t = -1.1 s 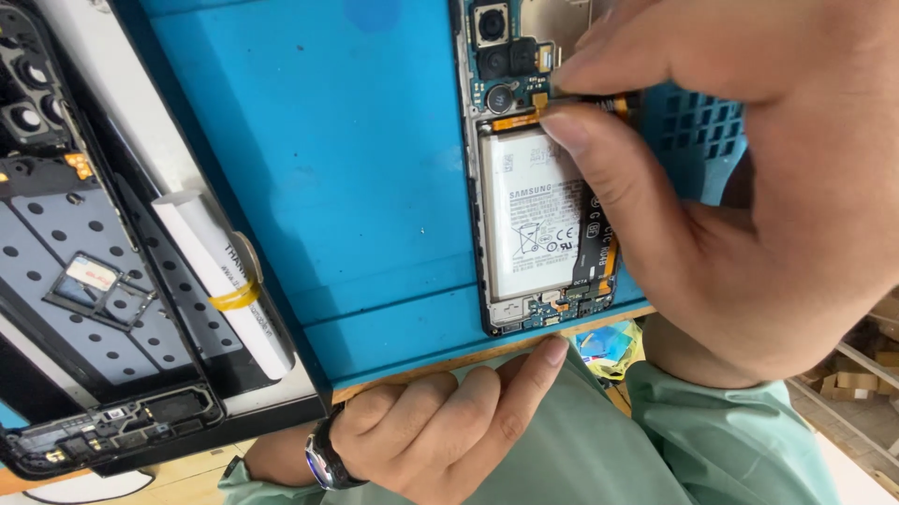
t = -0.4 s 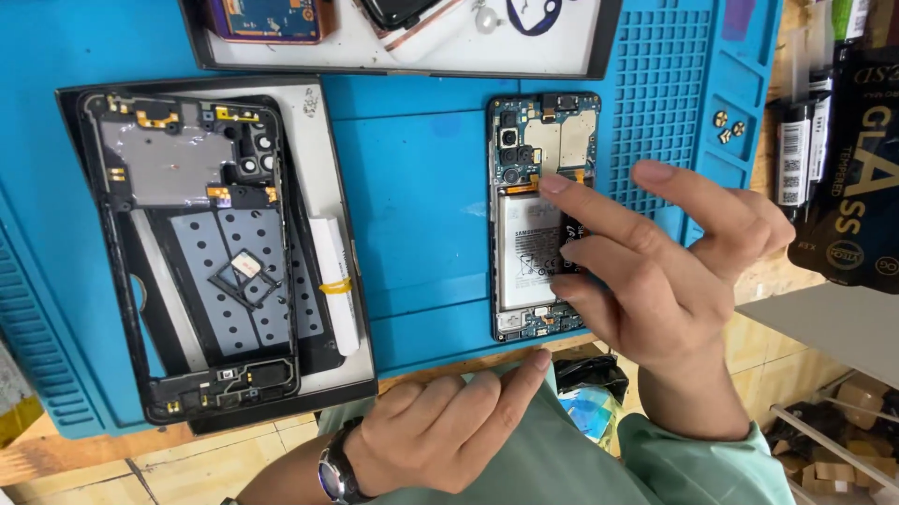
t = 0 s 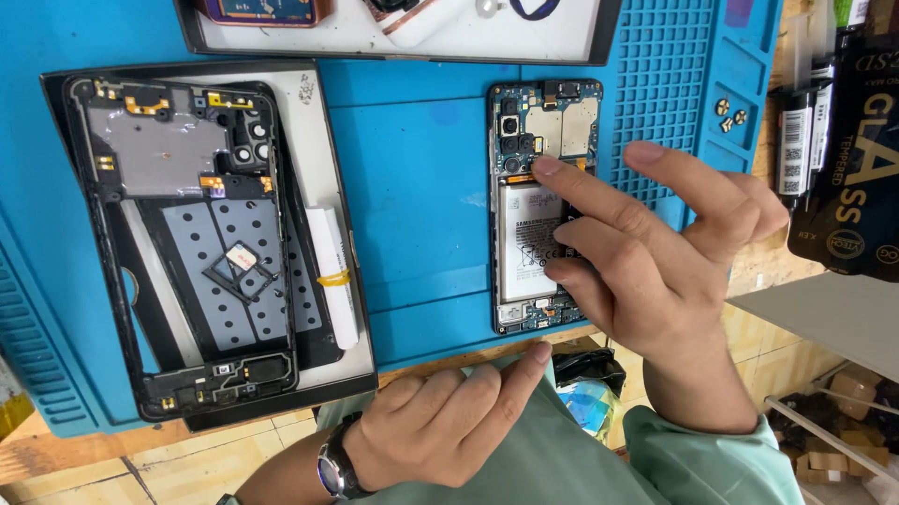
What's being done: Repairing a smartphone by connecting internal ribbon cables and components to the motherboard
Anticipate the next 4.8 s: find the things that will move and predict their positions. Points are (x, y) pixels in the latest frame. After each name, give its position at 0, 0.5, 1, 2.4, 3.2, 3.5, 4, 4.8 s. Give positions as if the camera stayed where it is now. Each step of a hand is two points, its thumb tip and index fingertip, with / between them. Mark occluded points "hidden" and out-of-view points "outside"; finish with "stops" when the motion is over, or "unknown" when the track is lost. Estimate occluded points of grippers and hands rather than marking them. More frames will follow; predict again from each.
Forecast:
left hand: (541, 364)/(543, 350) (534, 376)/(544, 349) (517, 378)/(542, 347) (507, 366)/(534, 334) (499, 376)/(533, 331) (510, 363)/(533, 334) (512, 362)/(532, 334) (516, 358)/(536, 334)
right hand: (557, 282)/(577, 235) (535, 303)/(575, 246) (615, 297)/(639, 297) (613, 284)/(608, 246) (573, 304)/(592, 241) (631, 298)/(625, 232) (635, 277)/(621, 215) (615, 275)/(633, 276)

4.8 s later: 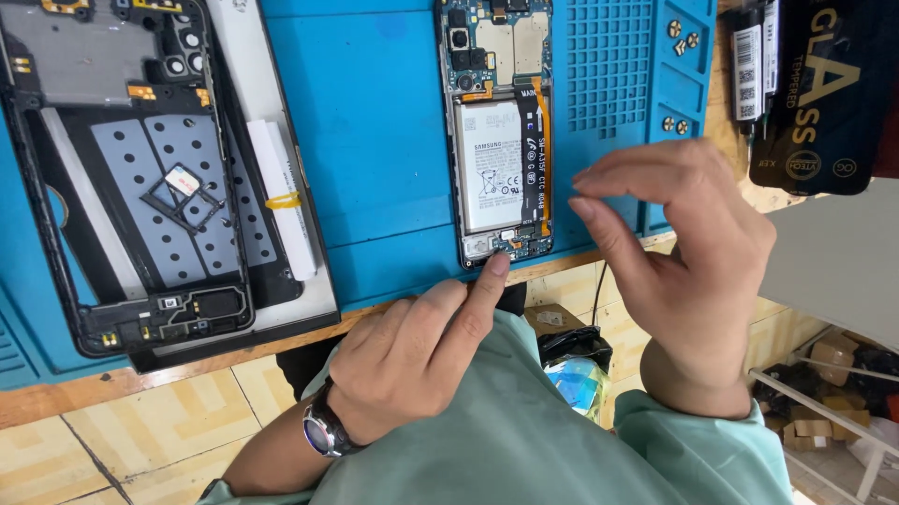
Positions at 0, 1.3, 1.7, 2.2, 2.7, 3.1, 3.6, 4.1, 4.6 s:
opened smartphone with exposed battery: (499, 133) (499, 133) (499, 133) (499, 133) (499, 133) (499, 133) (518, 142) (527, 179) (559, 237)
black ribbon flex cable: (530, 156) (532, 149) (538, 149) (538, 145) (543, 147) (535, 163) (564, 171) (570, 204) (614, 273)
left hand: (483, 286)/(502, 260) (471, 295)/(503, 257) (470, 293)/(506, 256) (478, 288)/(507, 252) (472, 288)/(506, 255) (478, 281)/(484, 238) (517, 282)/(517, 237) (544, 324)/(520, 290) (566, 386)/(542, 390)
right hand: (575, 188)/(591, 186) (532, 73)/(531, 69) (526, 68)/(536, 58) (528, 61)/(542, 57) (589, 77)/(602, 56) (594, 195)/(610, 124) (632, 217)/(646, 116) (610, 243)/(586, 149) (674, 325)/(651, 208)

